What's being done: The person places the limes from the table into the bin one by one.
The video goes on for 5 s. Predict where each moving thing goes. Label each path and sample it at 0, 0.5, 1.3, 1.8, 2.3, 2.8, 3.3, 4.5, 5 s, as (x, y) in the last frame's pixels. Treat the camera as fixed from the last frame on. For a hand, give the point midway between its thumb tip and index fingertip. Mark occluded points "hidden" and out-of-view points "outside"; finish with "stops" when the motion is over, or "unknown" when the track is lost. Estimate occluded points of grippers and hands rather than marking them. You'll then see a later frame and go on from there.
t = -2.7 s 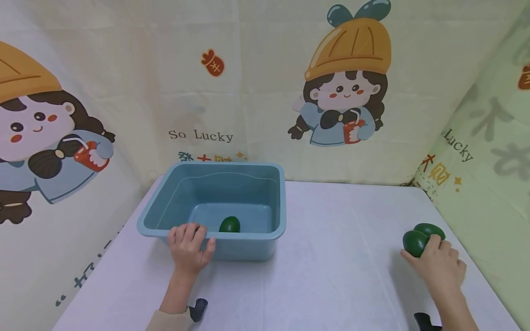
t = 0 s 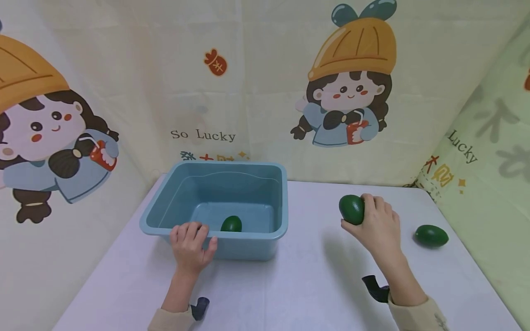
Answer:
green lime: (352, 209) (335, 200) (309, 189) (295, 185) (281, 184) (268, 187) (263, 191) (251, 227) (251, 227)
right hand: (356, 212) (338, 203) (310, 190) (295, 187) (281, 185) (268, 188) (263, 193) (263, 191) (272, 189)

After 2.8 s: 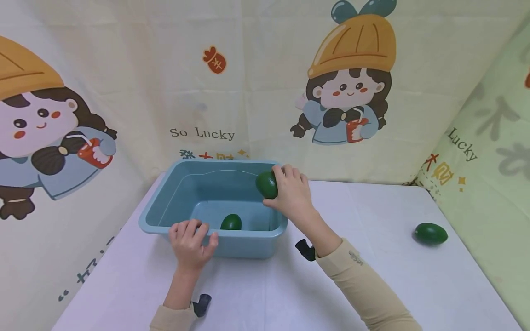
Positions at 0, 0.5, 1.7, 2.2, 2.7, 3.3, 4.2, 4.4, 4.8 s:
green lime: (267, 185) (263, 189) (250, 225) stops
right hand: (268, 186) (263, 191) (263, 189) (271, 187) (282, 187) (297, 188) (321, 196) (328, 198) (340, 200)

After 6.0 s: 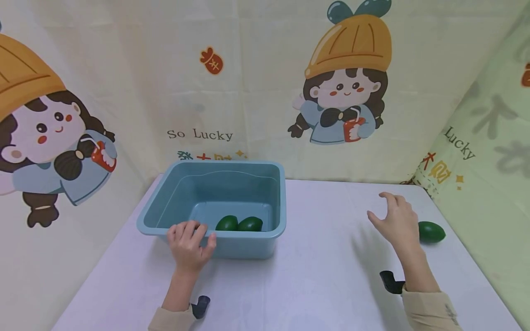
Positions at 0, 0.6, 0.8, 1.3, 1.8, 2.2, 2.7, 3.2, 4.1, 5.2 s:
right hand: (379, 206) (394, 212) (400, 214) (415, 219) (426, 223) (432, 227) (435, 232) (437, 234) stops

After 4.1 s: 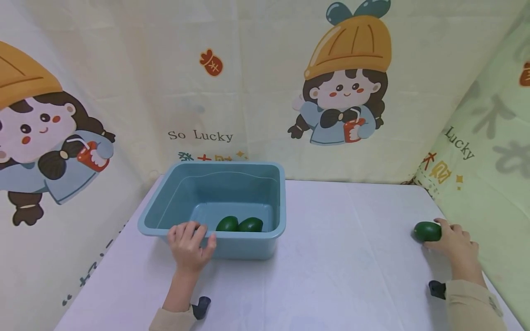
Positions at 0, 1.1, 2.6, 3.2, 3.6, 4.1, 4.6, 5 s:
green lime: (428, 232) (428, 230) (425, 230) (419, 223) (411, 216) (399, 210) (384, 203) (369, 199)
right hand: (436, 234) (435, 237) (432, 234) (426, 227) (416, 219) (403, 210) (390, 203) (374, 199)

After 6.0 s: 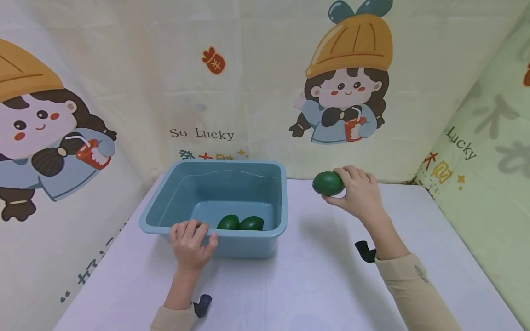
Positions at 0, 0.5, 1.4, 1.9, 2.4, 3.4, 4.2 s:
green lime: (329, 184) (314, 181) (288, 174) (273, 176) (261, 180) (250, 185) (256, 209)
right hand: (332, 187) (316, 183) (290, 177) (273, 179) (262, 182) (251, 187) unknown

